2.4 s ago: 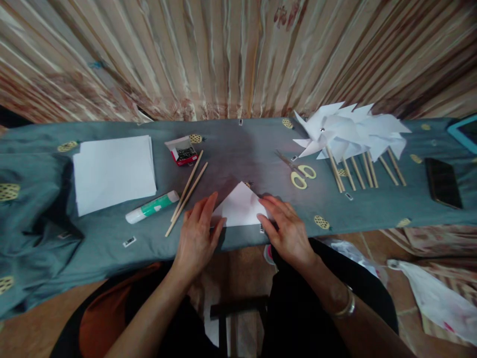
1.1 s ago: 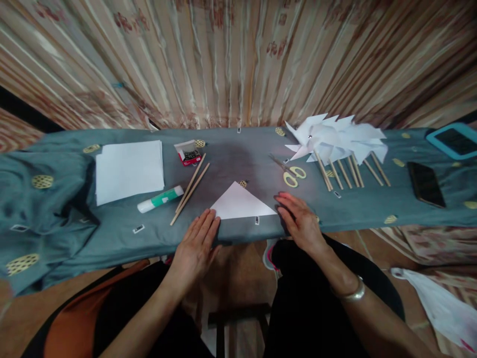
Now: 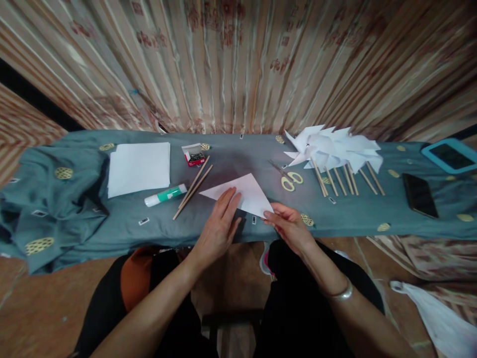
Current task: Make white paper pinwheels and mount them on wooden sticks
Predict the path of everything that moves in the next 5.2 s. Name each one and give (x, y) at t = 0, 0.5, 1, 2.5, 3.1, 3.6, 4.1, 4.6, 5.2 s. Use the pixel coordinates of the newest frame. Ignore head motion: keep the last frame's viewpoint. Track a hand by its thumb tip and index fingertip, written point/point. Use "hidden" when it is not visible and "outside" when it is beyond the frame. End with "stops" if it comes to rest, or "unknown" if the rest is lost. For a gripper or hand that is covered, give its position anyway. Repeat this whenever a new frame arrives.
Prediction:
creased white paper square: (244, 195) (248, 193) (245, 203) (228, 201) stops
left hand: (238, 218)/(243, 193) (234, 210)/(256, 194) (229, 212)/(233, 214) (238, 231)/(243, 212) (244, 237)/(241, 211) (244, 237)/(241, 209) (245, 238)/(241, 210) (245, 238)/(240, 210) (235, 238)/(235, 211)
right hand: (264, 212)/(261, 209) (261, 229)/(246, 210) (265, 218)/(259, 201) (251, 206)/(251, 200) (252, 206)/(252, 200) (252, 206)/(252, 201) (252, 206)/(252, 201) (242, 212)/(246, 196) (241, 215)/(248, 196)

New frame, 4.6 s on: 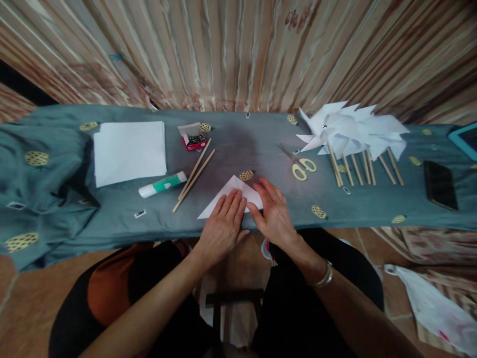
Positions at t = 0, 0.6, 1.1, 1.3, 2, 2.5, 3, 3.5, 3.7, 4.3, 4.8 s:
creased white paper square: (234, 194) (235, 194) (238, 200) (238, 201) (232, 196) (242, 193) (267, 165) (198, 112) (176, 108) (188, 114) (206, 117)
scissors with pale yellow handles: (296, 162) (296, 162) (296, 162) (296, 162) (296, 162) (296, 162) (280, 163) (260, 165) (248, 181) (231, 201) (235, 194)
left hand: (250, 230)/(246, 201) (240, 231)/(240, 202) (208, 239)/(207, 210) (209, 239)/(203, 210) (188, 204)/(184, 183) (232, 216)/(228, 213) (258, 194)/(254, 185) (202, 148)/(200, 148) (194, 146)/(192, 144) (207, 144)/(204, 147) (218, 152)/(217, 159)
right hand: (249, 204)/(252, 186) (248, 207)/(255, 186) (280, 203)/(281, 187) (281, 200)/(276, 187) (261, 200)/(260, 198) (282, 191)/(277, 181) (295, 176)/(292, 170) (262, 176)/(260, 170) (246, 190)/(242, 183) (224, 217)/(216, 200) (228, 209)/(221, 197)

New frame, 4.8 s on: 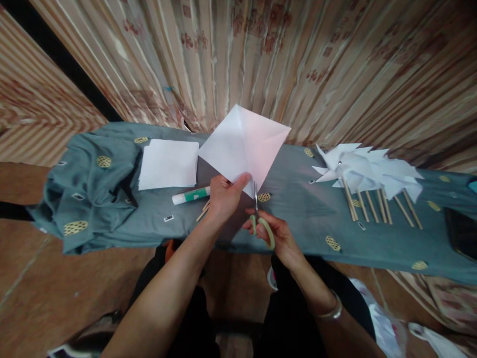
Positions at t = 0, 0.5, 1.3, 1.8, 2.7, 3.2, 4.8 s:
creased white paper square: (244, 147) (248, 147) (245, 151) (245, 151) (253, 160) (256, 163) (259, 166)
scissors with pale yellow handles: (257, 213) (256, 211) (256, 211) (256, 211) (259, 208) (262, 207) (265, 207)
left hand: (249, 175)/(246, 180) (251, 178)/(246, 184) (248, 181)/(244, 188) (247, 181)/(244, 189) (252, 188)/(251, 192) (256, 191)/(254, 195) (259, 194)/(256, 197)
right hand: (254, 225)/(245, 213) (254, 223)/(245, 213) (252, 224)/(245, 213) (249, 225)/(244, 214) (252, 220)/(248, 210) (254, 218)/(255, 222) (256, 216)/(254, 222)

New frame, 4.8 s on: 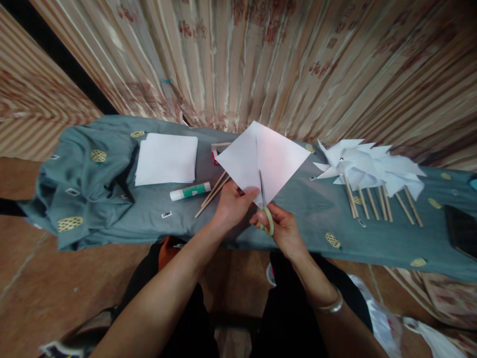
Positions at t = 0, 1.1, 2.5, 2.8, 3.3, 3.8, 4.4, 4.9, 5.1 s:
creased white paper square: (259, 161) (273, 190) (238, 154) (248, 157) (249, 158) (247, 159) (248, 159) (252, 162) (252, 163)
scissors with pale yellow handles: (265, 203) (312, 191) (270, 223) (270, 220) (270, 218) (269, 216) stops
left hand: (259, 190)/(256, 193) (252, 197)/(246, 198) (224, 158)/(223, 161) (235, 161)/(233, 166) (234, 163)/(234, 168) (234, 162)/(234, 166) (236, 162)/(234, 166) (240, 165)/(237, 169) (240, 164)/(237, 169)
right hand: (255, 213)/(254, 218) (293, 198)/(298, 200) (273, 240)/(254, 229) (268, 237)/(255, 227) (270, 237)/(254, 225) (266, 237)/(257, 227) (264, 237)/(258, 225) stops

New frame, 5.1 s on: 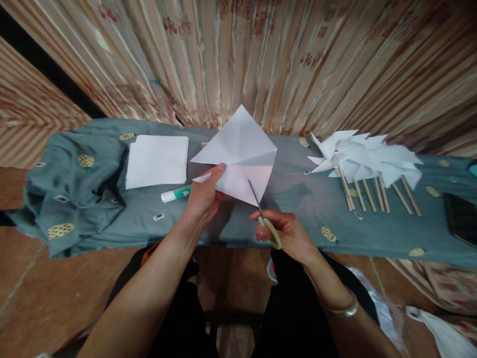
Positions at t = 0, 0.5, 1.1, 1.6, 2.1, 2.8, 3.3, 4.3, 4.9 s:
creased white paper square: (240, 160) (245, 164) (248, 167) (247, 167) (250, 171) (250, 171) (250, 171) (239, 181) (238, 159)
scissors with pale yellow handles: (260, 211) (262, 210) (263, 211) (263, 211) (263, 210) (263, 209) (263, 210) (276, 216) (254, 212)
left hand: (228, 162)/(225, 168) (234, 166)/(230, 171) (236, 168)/(232, 173) (236, 169)/(232, 174) (239, 172)/(236, 176) (240, 173)/(237, 178) (239, 173)/(236, 177) (231, 185)/(225, 182) (230, 173)/(226, 173)
right hand: (254, 232)/(251, 222) (253, 229)/(251, 221) (254, 229)/(253, 218) (252, 226)/(252, 209) (251, 227)/(256, 213) (250, 228)/(255, 214) (251, 227)/(255, 215) (271, 236)/(264, 222) (247, 229)/(245, 227)

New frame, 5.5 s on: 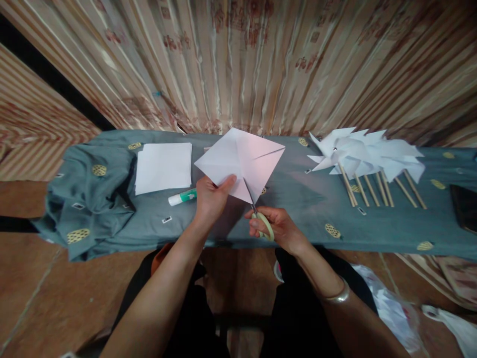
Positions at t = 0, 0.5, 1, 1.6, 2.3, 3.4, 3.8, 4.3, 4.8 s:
creased white paper square: (240, 163) (246, 165) (247, 163) (246, 161) (246, 161) (224, 151) (250, 166) (257, 181) (257, 201)
scissors with pale yellow handles: (254, 208) (256, 205) (255, 206) (255, 206) (254, 206) (258, 210) (278, 191) (289, 213) (296, 211)
left hand: (236, 176)/(232, 176) (242, 181)/(239, 182) (242, 180)/(238, 179) (241, 179)/(239, 180) (241, 179)/(239, 179) (222, 166)/(220, 166) (246, 178)/(240, 173) (227, 168)/(235, 168) (248, 196)/(246, 190)
right hand: (246, 224)/(247, 222) (246, 218)/(247, 215) (245, 216)/(245, 215) (244, 217)/(245, 216) (242, 217)/(245, 215) (248, 226)/(246, 218) (257, 200)/(266, 190) (269, 221)/(271, 205) (284, 225)/(283, 218)

